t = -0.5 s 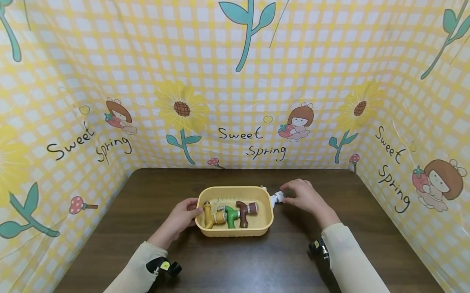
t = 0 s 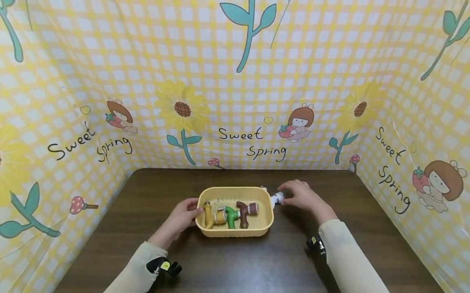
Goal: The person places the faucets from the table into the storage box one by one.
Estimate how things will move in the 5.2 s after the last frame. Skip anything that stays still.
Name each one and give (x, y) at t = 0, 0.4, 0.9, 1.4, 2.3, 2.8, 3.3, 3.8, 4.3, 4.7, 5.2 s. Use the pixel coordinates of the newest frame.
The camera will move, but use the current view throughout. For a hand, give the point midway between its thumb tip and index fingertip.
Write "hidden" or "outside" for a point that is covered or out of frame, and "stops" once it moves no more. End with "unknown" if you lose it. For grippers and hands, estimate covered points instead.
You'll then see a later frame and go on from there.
right hand: (271, 195) (270, 194) (270, 196) (269, 196) (270, 197) (271, 196) (275, 196) (278, 195) stops

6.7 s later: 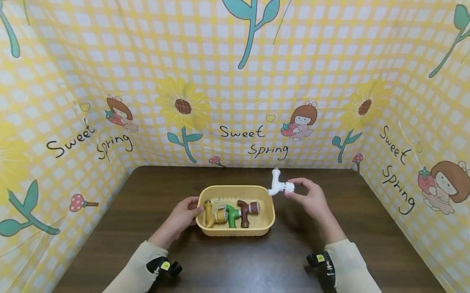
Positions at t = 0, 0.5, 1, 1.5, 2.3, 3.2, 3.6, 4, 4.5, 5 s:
white plastic faucet: (280, 186) (274, 188) (270, 187) (264, 190) (252, 193) (246, 196) (245, 197) stops
right hand: (278, 187) (273, 189) (269, 189) (263, 190) (252, 193) (246, 196) (245, 198) stops

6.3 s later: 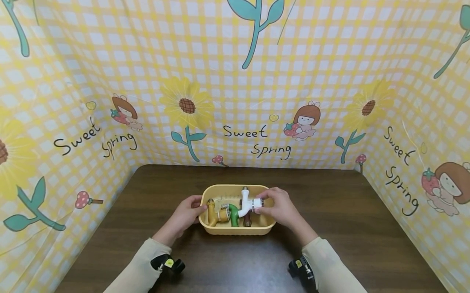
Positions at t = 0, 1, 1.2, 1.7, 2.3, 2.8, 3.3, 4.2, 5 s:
white plastic faucet: (249, 203) (249, 206) (249, 206) (248, 208) (248, 209) (248, 211) stops
right hand: (248, 204) (247, 206) (247, 206) (247, 206) (246, 207) (246, 209) (246, 210) (246, 214) (246, 215)

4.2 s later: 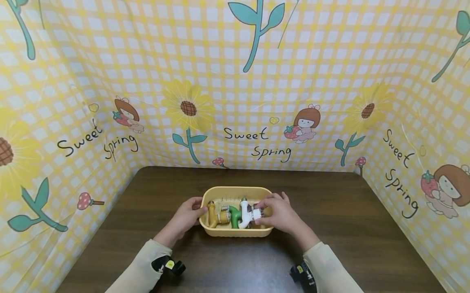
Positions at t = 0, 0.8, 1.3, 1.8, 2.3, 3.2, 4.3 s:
right hand: (247, 215) (247, 216) (246, 216) (248, 216) (248, 214) (255, 209) (261, 206)

